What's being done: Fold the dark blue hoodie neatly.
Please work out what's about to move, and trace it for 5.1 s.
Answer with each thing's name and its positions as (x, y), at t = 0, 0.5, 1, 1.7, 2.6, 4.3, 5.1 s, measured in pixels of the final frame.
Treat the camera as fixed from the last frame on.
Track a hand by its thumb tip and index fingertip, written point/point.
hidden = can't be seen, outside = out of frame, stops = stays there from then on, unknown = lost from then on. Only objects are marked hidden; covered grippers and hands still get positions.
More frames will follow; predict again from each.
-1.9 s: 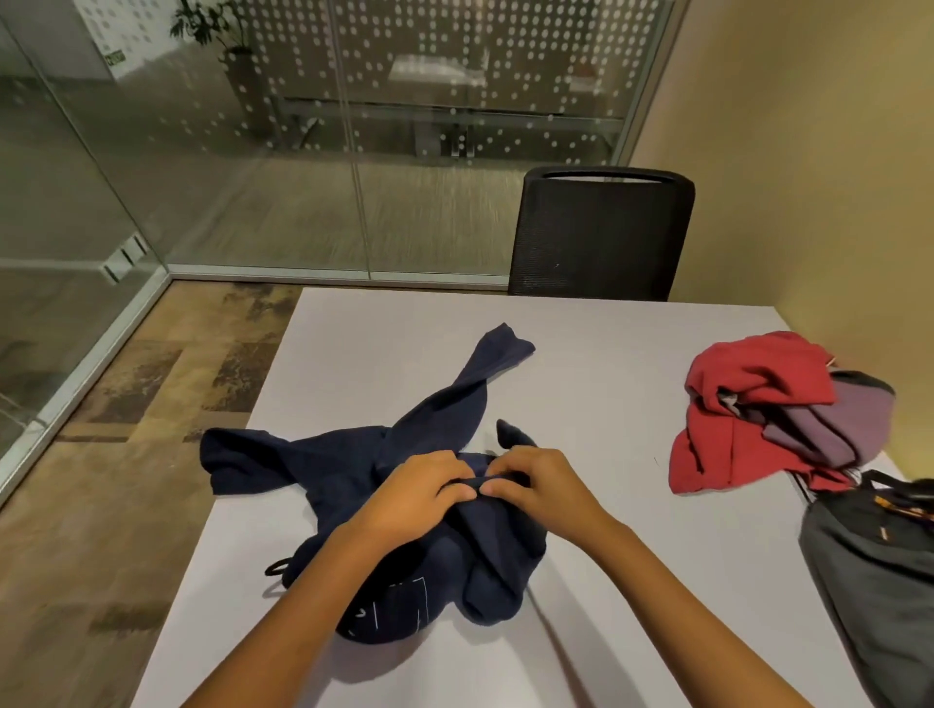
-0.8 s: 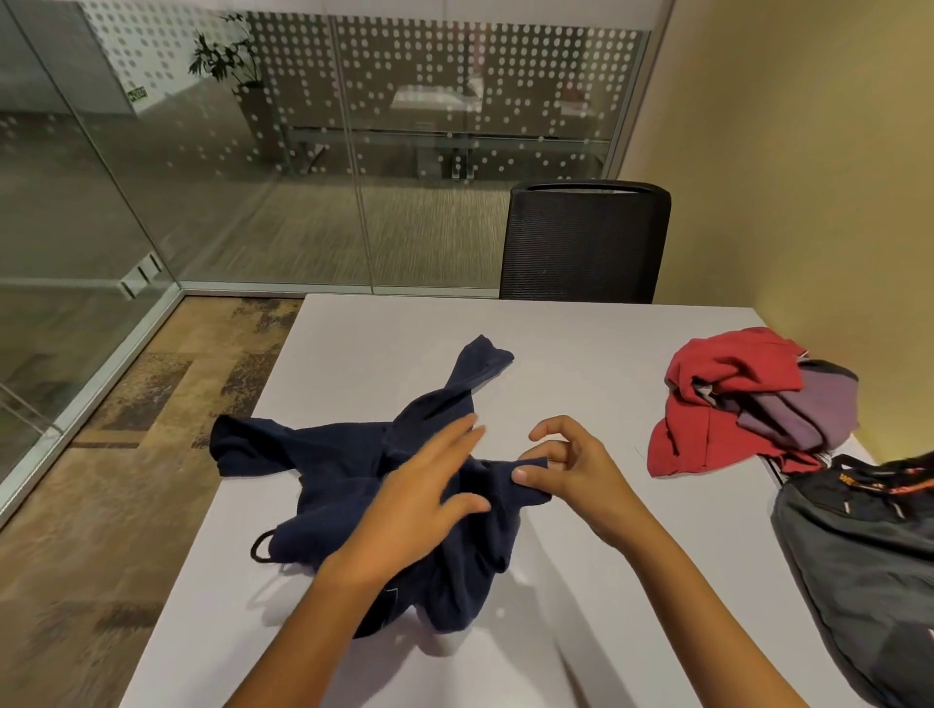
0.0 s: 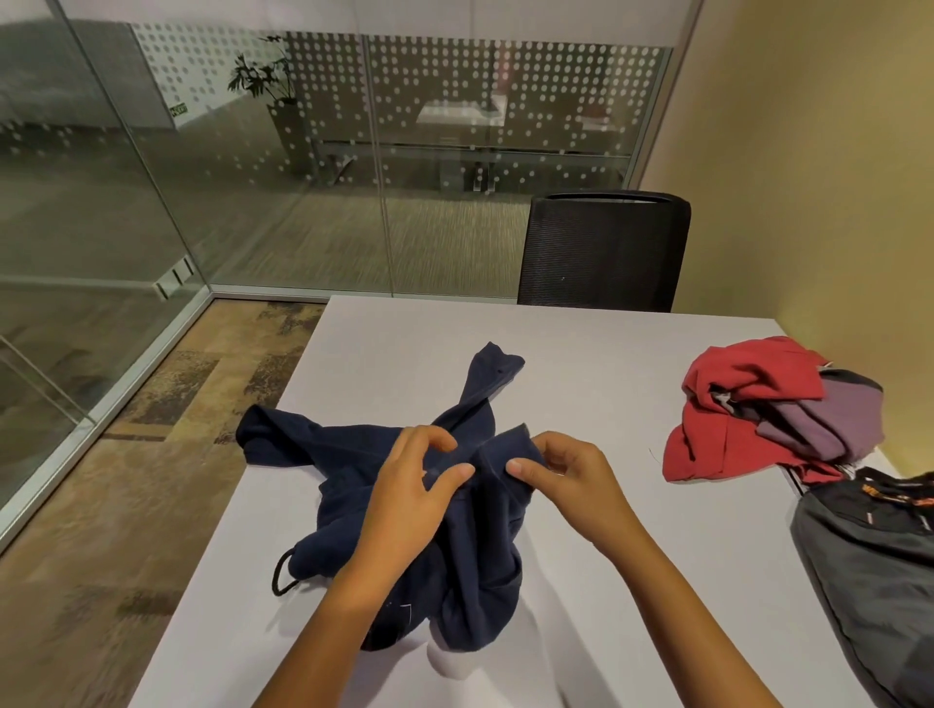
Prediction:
dark blue hoodie: (438, 533) (441, 549) (452, 567) (437, 542) (469, 327) (489, 96) (472, 373)
left hand: (469, 465)/(460, 448) (488, 474)/(474, 479) (506, 492)/(480, 492) (443, 463)/(430, 424) (160, 131)/(171, 151) outside (304, 466)/(304, 455)
right hand: (511, 462)/(515, 466) (512, 433)/(523, 413) (527, 489)/(511, 455) (585, 443)/(572, 428) (887, 163)/(880, 154) (784, 38)/(778, 30) (675, 468)/(664, 470)

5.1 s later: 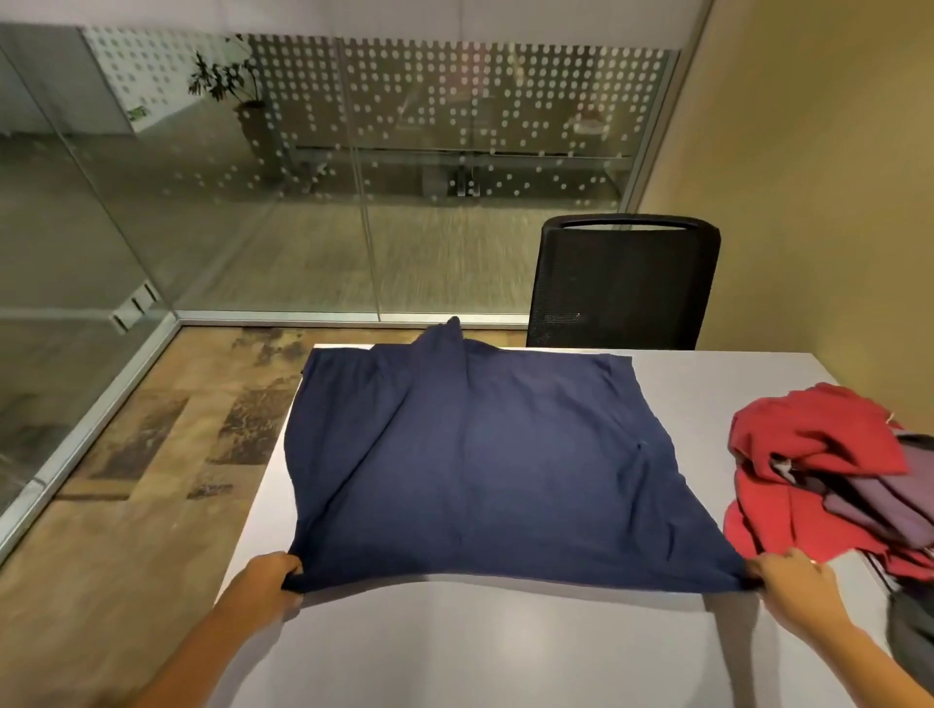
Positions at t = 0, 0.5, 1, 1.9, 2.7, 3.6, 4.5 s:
dark blue hoodie: (496, 467) (502, 574) (506, 602) (494, 585) (470, 557) (422, 550) (462, 564)
left hand: (290, 611)/(290, 599) outside outside (331, 548)/(300, 510) (364, 469)/(363, 463) (20, 582)/(36, 568) (303, 557)/(302, 527)
right hand: (756, 587)/(741, 585) outside outside (400, 638)/(428, 578) (349, 643)/(411, 580) (359, 664)/(413, 582) (356, 660)/(413, 582)

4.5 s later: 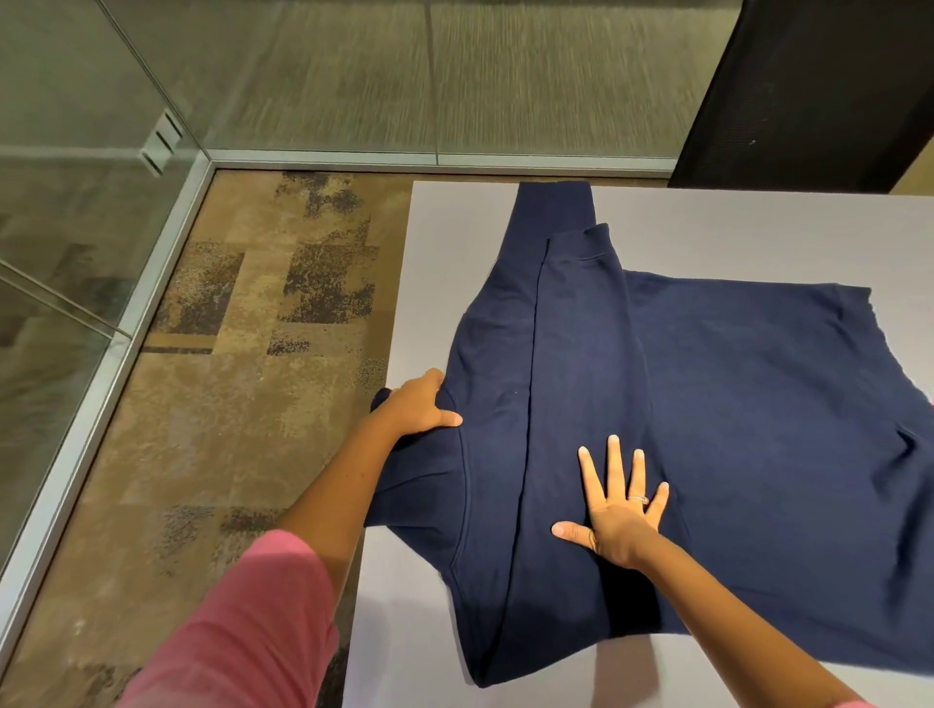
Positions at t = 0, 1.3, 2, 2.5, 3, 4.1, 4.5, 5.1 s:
dark blue hoodie: (657, 438) (652, 439) (658, 444) (687, 463) (691, 447) (703, 473) (694, 466) (699, 460)
left hand: (464, 421)/(449, 389) (380, 478)/(355, 469) (495, 523)/(484, 484) (534, 583)/(509, 599) (524, 482)/(508, 455) (442, 608)/(448, 587) (441, 605)/(428, 593) (454, 590)/(440, 587)
right hand: (548, 524)/(586, 451) (549, 527)/(585, 453) (555, 528)/(583, 454) (672, 563)/(700, 570) (684, 490)/(683, 465) outside outside outside

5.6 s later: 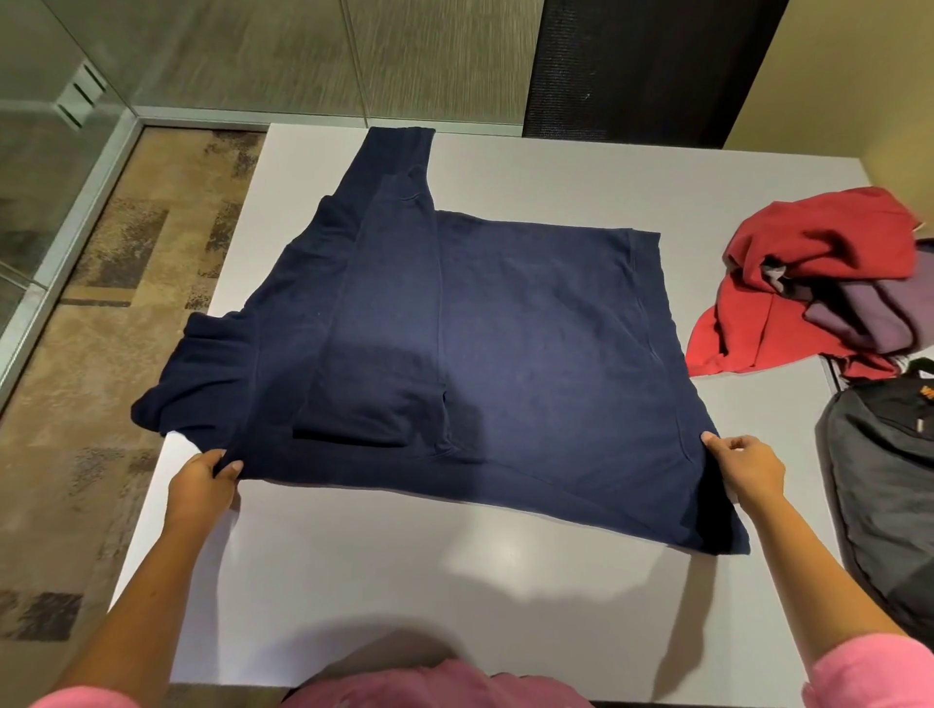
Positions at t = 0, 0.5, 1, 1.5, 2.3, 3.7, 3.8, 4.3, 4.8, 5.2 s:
dark blue hoodie: (460, 362) (460, 362) (458, 363) (454, 360) (448, 342) (456, 364) (454, 377) (449, 395) (439, 387) (427, 381)
left hand: (234, 463)/(226, 462) (233, 464)/(223, 466) (233, 475)/(219, 470) (325, 406)/(307, 409) (247, 402)/(232, 412) (210, 451)/(214, 459) (212, 464)/(216, 474) (232, 441)/(233, 446) (305, 348)/(318, 391) (317, 390)/(310, 401)
right hand: (704, 432)/(718, 460) (678, 502)/(691, 503) (717, 524)/(740, 540) (750, 515)/(744, 517) (681, 427)/(700, 436) (722, 468)/(746, 492) (720, 486)/(745, 509) (707, 482)/(724, 468) (481, 374)/(481, 366) (433, 277)/(444, 273)

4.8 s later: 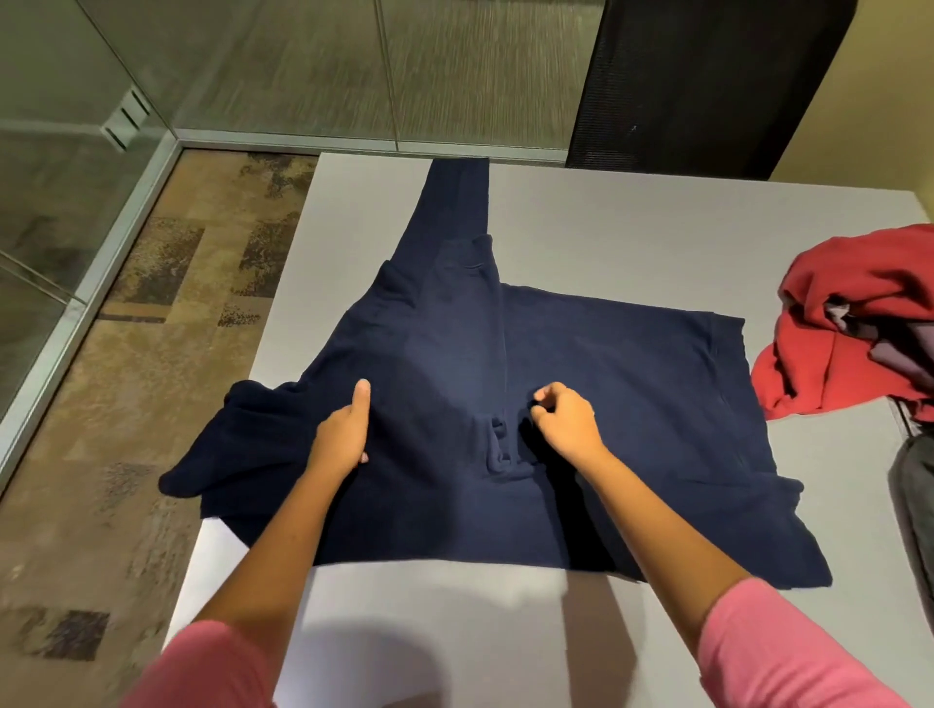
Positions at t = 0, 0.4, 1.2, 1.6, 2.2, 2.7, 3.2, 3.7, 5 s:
dark blue hoodie: (496, 423) (483, 416) (472, 408) (484, 413) (501, 426) (509, 434) (514, 431) stops
left hand: (366, 382)/(374, 424) (372, 423)/(366, 435) (372, 430)/(368, 427) (374, 404)/(364, 415) (371, 401)/(389, 428) (378, 437)/(360, 437) (349, 459)/(320, 471) (334, 489)/(301, 477) (388, 418)/(375, 403)
right hand: (538, 411)/(537, 401) (487, 309)/(498, 305) (477, 163)/(476, 156) (493, 130)/(481, 113) (819, 425)/(765, 419) (753, 494)/(774, 484) (779, 506)/(809, 494) (800, 514)/(825, 496) (684, 449)/(685, 437)

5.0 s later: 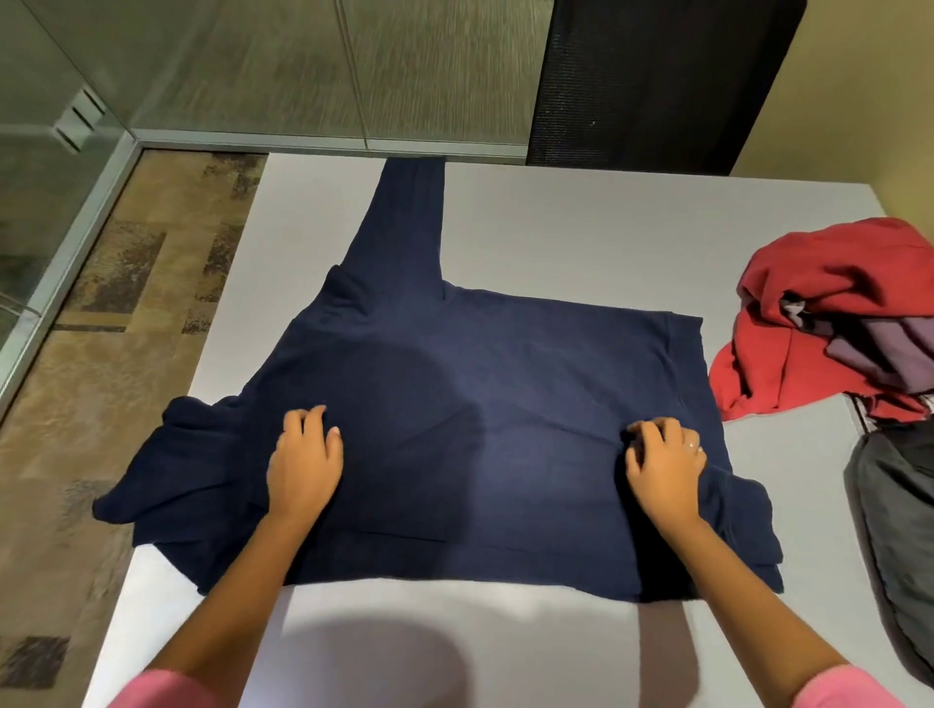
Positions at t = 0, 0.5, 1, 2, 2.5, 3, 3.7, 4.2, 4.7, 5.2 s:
dark blue hoodie: (467, 438) (470, 435) (473, 430) (446, 477) (444, 481) (447, 478) (452, 471) (446, 469) (438, 469) (428, 472)
left hand: (332, 433)/(319, 417) (325, 313)/(302, 303) (313, 290)/(317, 299) (265, 462)/(268, 465) (250, 468)/(256, 472) (260, 393)/(227, 381) (239, 391)/(242, 379) (328, 444)/(302, 423) (326, 479)/(298, 450) (318, 473)/(291, 440)
right hand: (640, 454)/(641, 441) (670, 338)/(661, 312) (684, 324)/(684, 316) (742, 470)/(738, 469) (739, 511)/(763, 498) (712, 435)/(729, 456) (723, 416)/(726, 429) (585, 450)/(597, 431) (559, 481)/(563, 454) (430, 398)/(449, 419)

